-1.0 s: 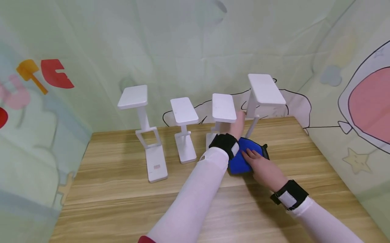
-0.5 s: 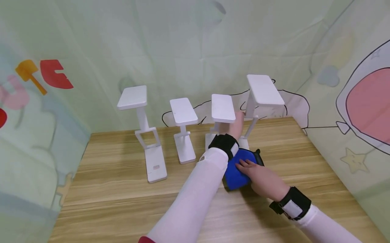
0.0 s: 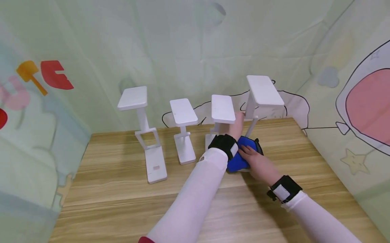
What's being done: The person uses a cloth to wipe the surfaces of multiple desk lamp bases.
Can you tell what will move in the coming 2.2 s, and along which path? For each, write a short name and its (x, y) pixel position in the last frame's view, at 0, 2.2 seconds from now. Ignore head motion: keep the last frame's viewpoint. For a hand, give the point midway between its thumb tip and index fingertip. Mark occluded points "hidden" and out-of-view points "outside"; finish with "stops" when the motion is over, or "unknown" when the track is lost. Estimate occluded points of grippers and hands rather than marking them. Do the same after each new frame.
blue cloth with black trim: (243, 154) (231, 176)
left hand: (237, 119) (245, 115)
right hand: (247, 157) (237, 176)

